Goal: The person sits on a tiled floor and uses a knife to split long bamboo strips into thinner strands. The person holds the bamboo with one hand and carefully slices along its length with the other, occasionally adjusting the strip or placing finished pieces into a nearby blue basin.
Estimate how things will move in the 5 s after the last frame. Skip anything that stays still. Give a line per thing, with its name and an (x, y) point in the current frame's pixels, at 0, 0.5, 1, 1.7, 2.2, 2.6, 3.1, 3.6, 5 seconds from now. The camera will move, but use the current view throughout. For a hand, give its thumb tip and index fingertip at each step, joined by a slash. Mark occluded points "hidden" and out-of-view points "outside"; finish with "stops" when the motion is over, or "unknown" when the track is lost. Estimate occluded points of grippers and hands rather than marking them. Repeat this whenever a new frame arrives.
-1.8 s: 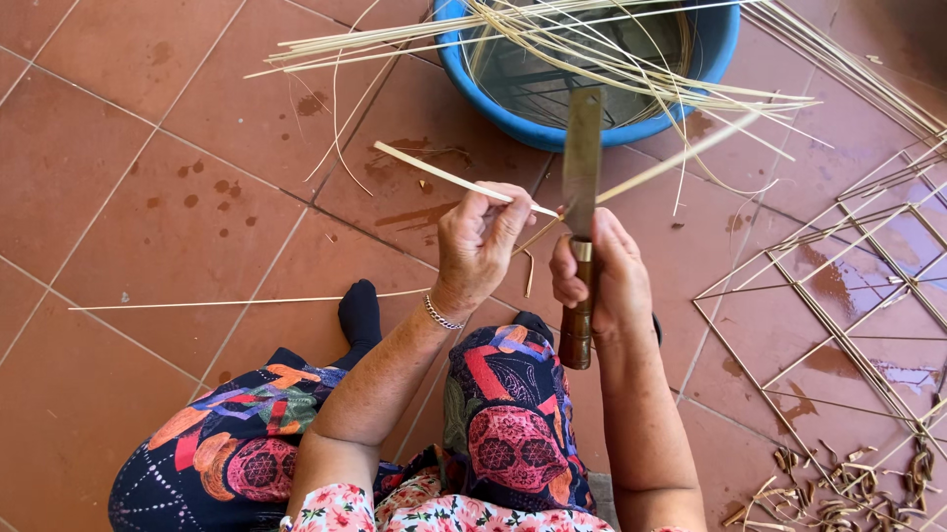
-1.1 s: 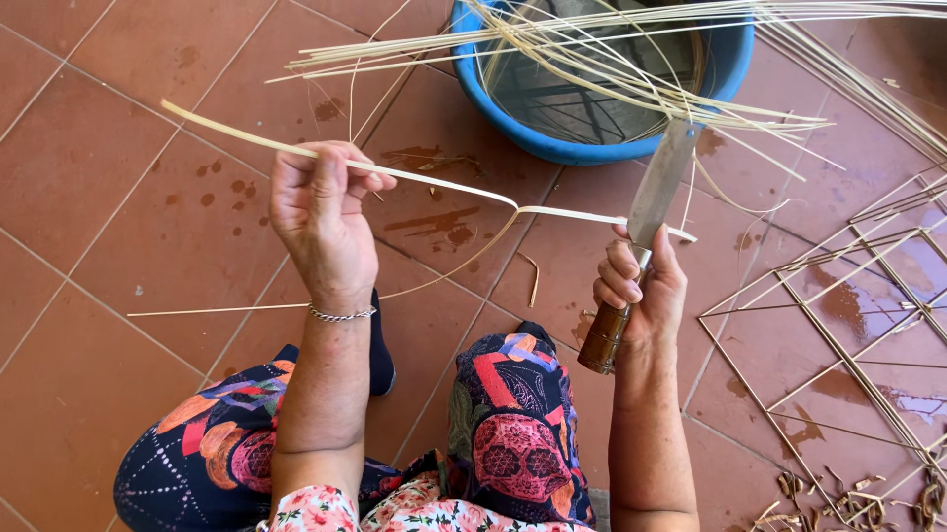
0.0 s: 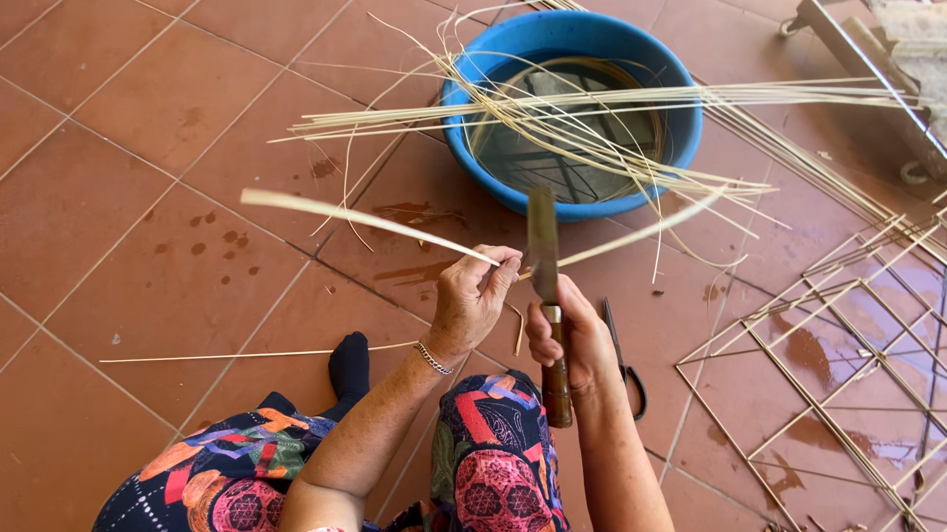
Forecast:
wooden-handled knife: (547, 300) (575, 300) (606, 294) (560, 310) (650, 314) (688, 418) hidden hidden (734, 417)
bamboo strip, partly split: (521, 270) (518, 268) (500, 250) (554, 273) (623, 288) (653, 386) outside outside (612, 421)
left hand: (515, 260)/(514, 255) (476, 245)/(485, 238) (377, 208)/(394, 204) (550, 249)/(552, 234) (605, 296)/(603, 274) (638, 380)/(640, 374) (436, 394)/(446, 402) (443, 404)/(449, 396) (599, 426)/(598, 416)
right hand: (565, 284)/(539, 281) (597, 280)/(561, 272) (630, 275)/(589, 264) (569, 287)/(556, 293) (680, 305)/(645, 302) (719, 438)/(662, 399) outside outside (781, 431)/(708, 385)

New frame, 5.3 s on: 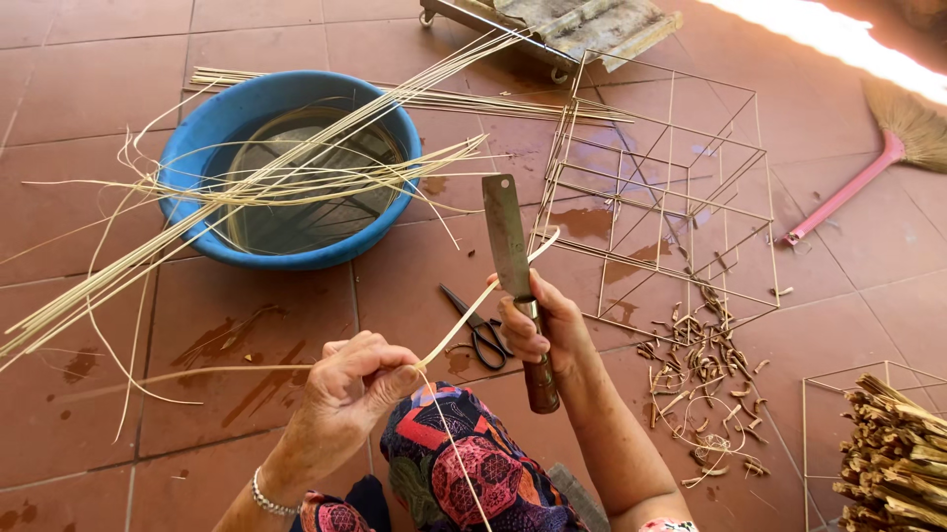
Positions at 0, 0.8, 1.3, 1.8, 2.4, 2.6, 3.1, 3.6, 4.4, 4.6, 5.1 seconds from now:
wooden-handled knife: (519, 293) (440, 358) (464, 321) (470, 303) (475, 301) (475, 304) (471, 297) (446, 372) (448, 507) (496, 436) (460, 349)
bamboo strip, partly split: (423, 364) (412, 345) (411, 334) (405, 330) (393, 333) (393, 338) (369, 312) (406, 373) outside (446, 507) (417, 436)
left hand: (418, 376)/(415, 373) (400, 357)/(399, 349) (397, 343)/(403, 338) (389, 340)/(398, 337) (385, 343)/(391, 342) (383, 346)/(390, 347) (358, 326)/(365, 328) (388, 383)/(383, 376) outside (370, 498)/(347, 478) (406, 460)/(395, 448)
right hand: (539, 274)/(494, 280) (463, 348)/(423, 345) (479, 299)/(432, 310) (480, 280)/(446, 286) (484, 280)/(454, 286) (482, 284)/(453, 289) (481, 275)/(437, 278) (467, 345)/(432, 375) (522, 487)/(479, 522) (534, 419)/(467, 457) (481, 321)/(420, 333)

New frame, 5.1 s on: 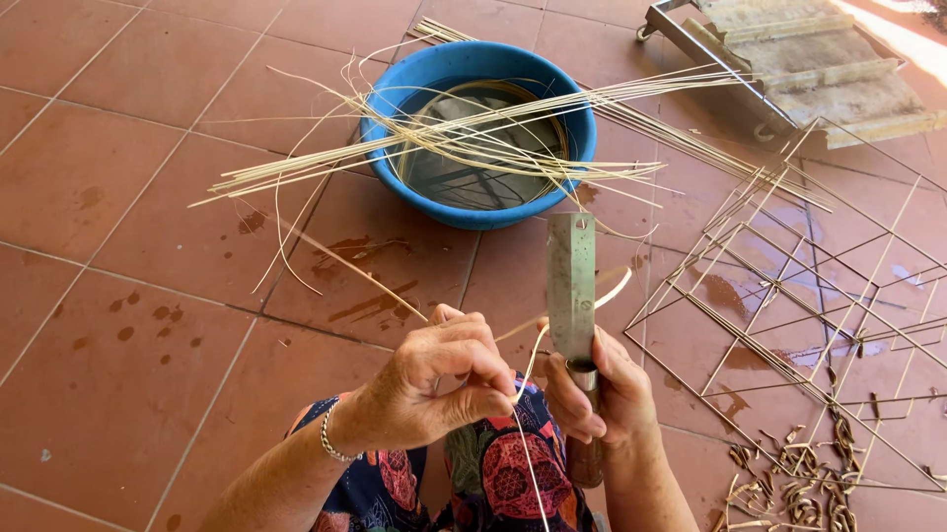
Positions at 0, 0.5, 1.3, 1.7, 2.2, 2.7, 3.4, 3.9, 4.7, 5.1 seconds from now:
wooden-handled knife: (577, 352) (572, 322) (591, 310) (593, 300) (603, 304) (584, 326) (530, 322) (533, 312) stops
bamboo strip, partly split: (515, 402) (517, 370) (494, 345) (505, 332) (483, 312) (483, 290) (500, 300) (496, 296) (488, 300) (479, 303)
left hand: (510, 413)/(502, 400) (500, 374)/(497, 368) (482, 350)/(488, 345) (483, 337)/(486, 333) (473, 318)/(475, 315) (470, 294)/(470, 294) (488, 303)/(480, 304) (483, 302)/(477, 302) (470, 305)/(459, 303) (465, 307)/(457, 305)
right hand: (609, 337)/(547, 321) (599, 308)/(547, 293) (614, 292)/(571, 279) (615, 285)/(578, 273) (621, 287)/(590, 278) (608, 317)/(550, 290) (543, 312)/(510, 299) (549, 294)/(514, 286) stops

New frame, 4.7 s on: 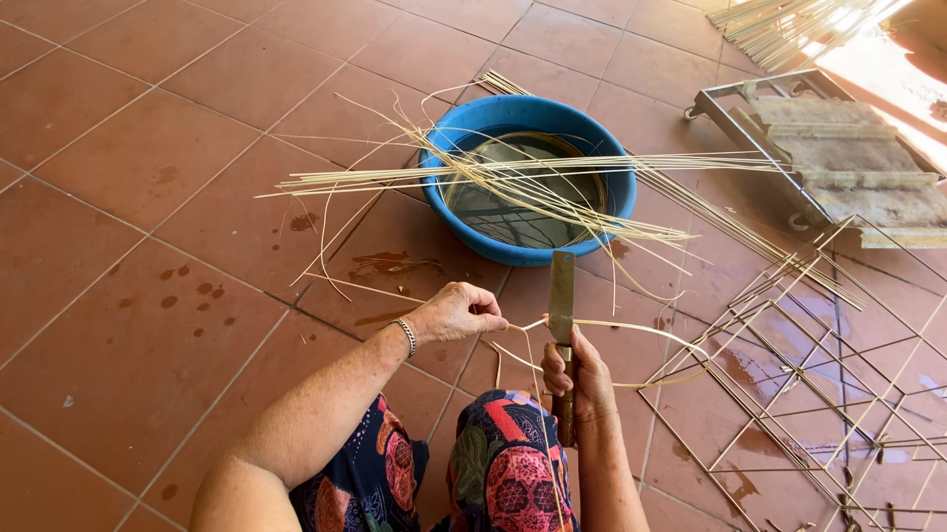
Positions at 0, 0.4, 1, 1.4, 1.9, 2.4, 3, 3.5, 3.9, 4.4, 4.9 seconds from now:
wooden-handled knife: (561, 343) (562, 349) (570, 358) (571, 363) (560, 344) (547, 333) (547, 334) (535, 332) (533, 332) (517, 345) (486, 353)
bamboo strip, partly split: (522, 328) (512, 329) (496, 330) (486, 325) (521, 300) (532, 302) (546, 302) (548, 301) (560, 303) (556, 296) (549, 266)
left hand: (505, 329)/(495, 326) (500, 331)/(492, 328) (484, 332)/(480, 328) (473, 323)/(471, 319) (503, 305)/(500, 307) (518, 309)/(510, 315) (508, 308)/(500, 313) (511, 306)/(501, 310) (528, 311)/(527, 265) (530, 296)/(535, 300) (532, 272)/(529, 265)
right hand: (579, 328)/(549, 318) (579, 333)/(553, 324) (583, 344)/(562, 337) (584, 346)/(563, 342) (580, 327)/(540, 312) (563, 320)/(527, 304) (566, 321)/(522, 304) (547, 319)/(517, 303) (543, 317)/(519, 314) (516, 317)/(492, 317) (483, 340)/(467, 334)

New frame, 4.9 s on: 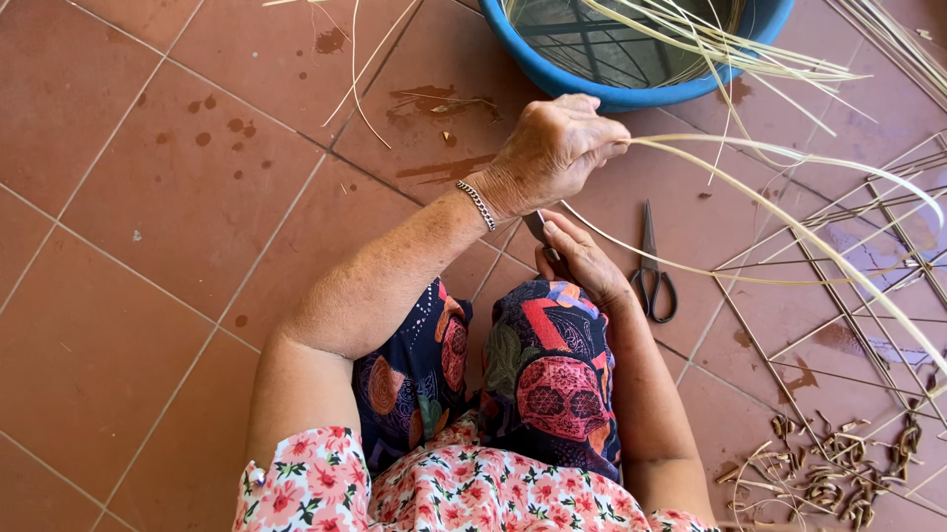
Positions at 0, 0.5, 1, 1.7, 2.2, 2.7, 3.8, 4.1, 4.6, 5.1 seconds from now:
wooden-handled knife: (545, 241) (524, 259) (578, 238) (695, 193) (847, 124) (839, 110) (711, 192) (695, 202) (575, 254) (553, 268)
bamboo strip, partly split: (651, 140) (694, 57) (557, 109) (484, 143) (528, 34) outside hidden hidden hidden hidden
bundle of thin bamboo strands: (695, 41) (695, 41) (695, 41) (695, 41) (695, 41) (695, 41) outside outside (116, 75) (89, 527)
left hand: (625, 148)/(623, 137) (639, 76)/(636, 64) (534, 106)/(532, 105) (221, 198)/(224, 190) (188, 133)/(195, 133) outside (633, 65)/(633, 69) (600, 14)/(603, 19) (199, 45)/(142, 50) outside
right hand: (544, 226)/(524, 216) (532, 263)/(528, 251) (596, 235)/(566, 200) (741, 179)/(680, 149) outside/(839, 73) (903, 74)/(836, 91) (717, 170)/(689, 183) (702, 184)/(668, 187) (573, 261)/(572, 241) (556, 282)/(552, 273)

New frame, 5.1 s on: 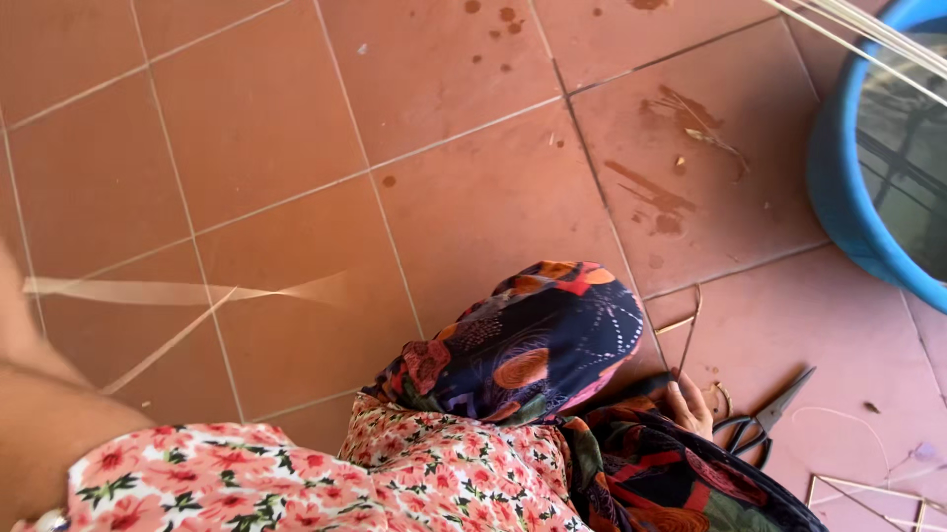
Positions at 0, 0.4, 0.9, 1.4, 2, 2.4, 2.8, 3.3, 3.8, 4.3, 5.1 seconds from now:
wooden-handled knife: (679, 372) (670, 375) (684, 384) (672, 424) (668, 443) (705, 445) (768, 512) outside outside outside outside
bundle of thin bamboo strands: (215, 296) (357, 235) (384, 278) (524, 261) stops
long straight bamboo strip: (873, 59) (873, 59) (873, 59) (873, 59) (918, 144) (882, 220) outside outside outside outside outside
left hand: (187, 43)/(145, 18) (412, 188)/(406, 183) (481, 239)/(466, 213) (694, 155)/(705, 138) (816, 122)/(820, 127) (707, 179)/(699, 176) (774, 184)/(777, 187) (759, 303)/(774, 311) outside outside outside
right hand: (672, 388)/(673, 372) (660, 380)/(664, 363) (675, 392)/(677, 375) (666, 439)/(664, 421) (663, 455)/(658, 436) (710, 449)/(695, 425) (792, 522)/(778, 480) outside outside outside outside

